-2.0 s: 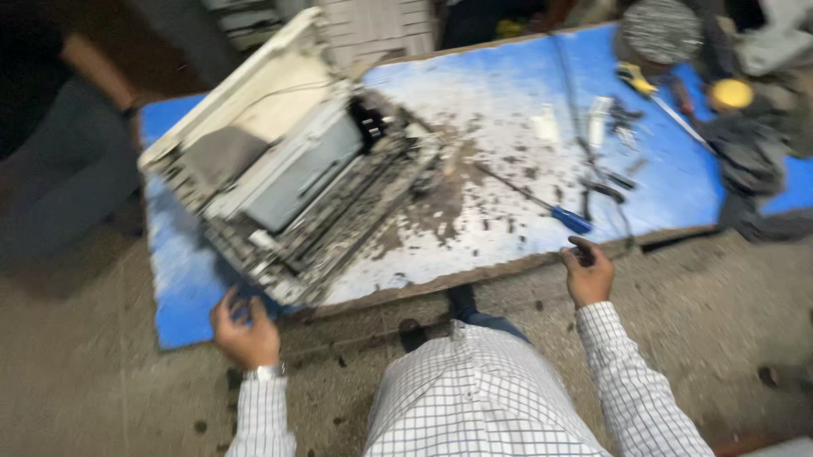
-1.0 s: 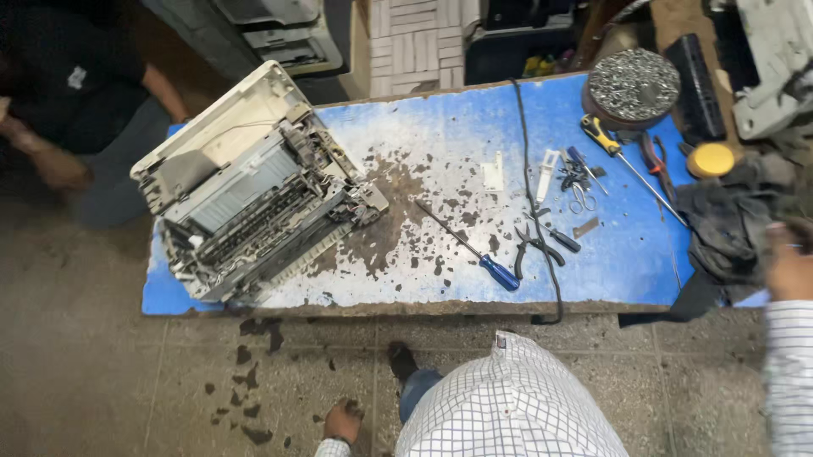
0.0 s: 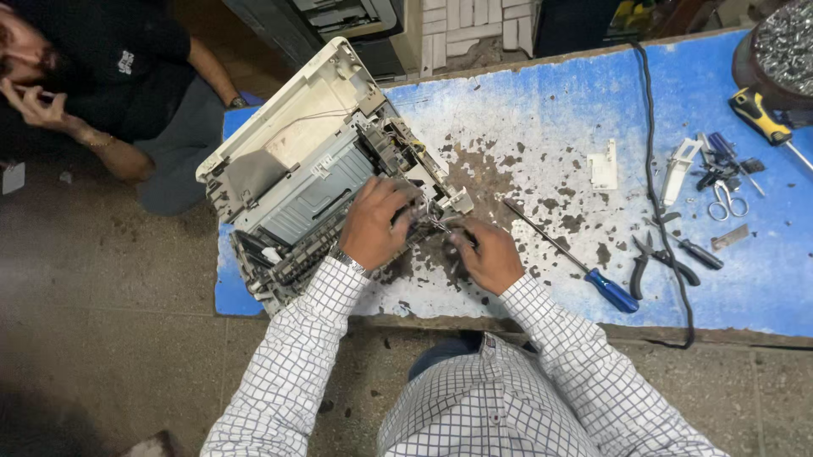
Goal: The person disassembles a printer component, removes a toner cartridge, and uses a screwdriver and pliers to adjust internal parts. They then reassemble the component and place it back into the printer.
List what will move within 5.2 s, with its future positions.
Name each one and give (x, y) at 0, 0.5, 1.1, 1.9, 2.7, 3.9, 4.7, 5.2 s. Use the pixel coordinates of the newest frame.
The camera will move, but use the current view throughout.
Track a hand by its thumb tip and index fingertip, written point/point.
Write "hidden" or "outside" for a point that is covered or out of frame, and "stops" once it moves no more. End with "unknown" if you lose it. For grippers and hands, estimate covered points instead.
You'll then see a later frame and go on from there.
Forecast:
thin red and white printer wires: (433, 223) (422, 179) (422, 179) (381, 201) (388, 187) (411, 147) (416, 174) (415, 191)
left hand: (408, 212)/(416, 191) (396, 290)/(395, 269) (402, 294)/(397, 278) (389, 233)/(368, 209) (399, 227)/(388, 210) (398, 218)/(394, 209) (403, 221)/(399, 212) (396, 221)/(397, 214)
right hand: (452, 236)/(453, 225) (624, 220)/(638, 210) (660, 179)/(668, 163) (419, 217)/(412, 189) (410, 197)/(409, 178) (414, 194)/(409, 176) (427, 209)/(423, 182) (432, 220)/(439, 203)

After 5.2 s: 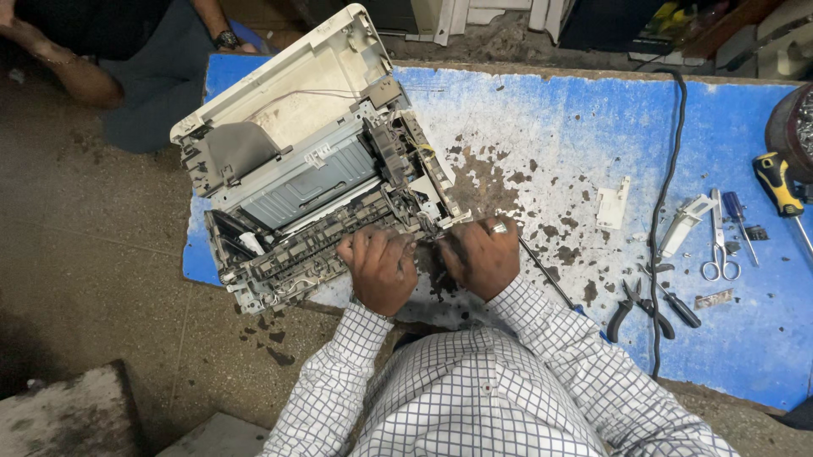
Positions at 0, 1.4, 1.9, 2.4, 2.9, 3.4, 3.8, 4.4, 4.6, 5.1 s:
thin red and white printer wires: (433, 234) (443, 247) (444, 240) (435, 233) (439, 232) (431, 231) (428, 228) (434, 228) (431, 226) (427, 235)
left hand: (403, 242)/(406, 236) (401, 251)/(403, 234) (411, 244)/(406, 236) (411, 245)/(407, 237) (414, 243)/(407, 237) (414, 239)/(406, 232) (404, 244)/(389, 233) (400, 247)/(399, 241) (398, 241)/(393, 236) (401, 238)/(401, 207)
right hand: (442, 245)/(452, 229) (448, 238)/(460, 231) (440, 250)/(451, 234) (427, 232)/(430, 213) (436, 223)/(442, 200) (433, 227)/(430, 200) (430, 226)/(428, 203) (431, 226)/(429, 203) (425, 232)/(427, 202) (434, 261)/(432, 248)

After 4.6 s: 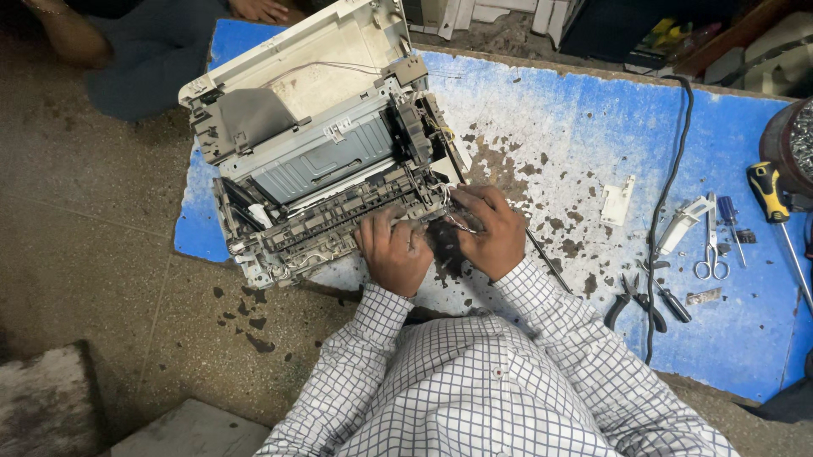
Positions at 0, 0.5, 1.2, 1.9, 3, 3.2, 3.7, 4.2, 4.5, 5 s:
thin red and white printer wires: (456, 216) (449, 225) (438, 192) (446, 214) (441, 225) stops
left hand: (415, 230)/(412, 225) (420, 227)/(425, 195) (421, 233)/(435, 203) (420, 232)/(433, 210) (421, 225)/(444, 209) stops
right hand: (449, 221)/(454, 191) (455, 251)/(453, 239) (448, 188)/(457, 180) (450, 238)/(453, 226) (449, 234)/(456, 233) (451, 229)/(454, 234) (453, 230)/(456, 231) (446, 238)/(453, 231) (432, 248)/(440, 235) (447, 241)/(453, 237)

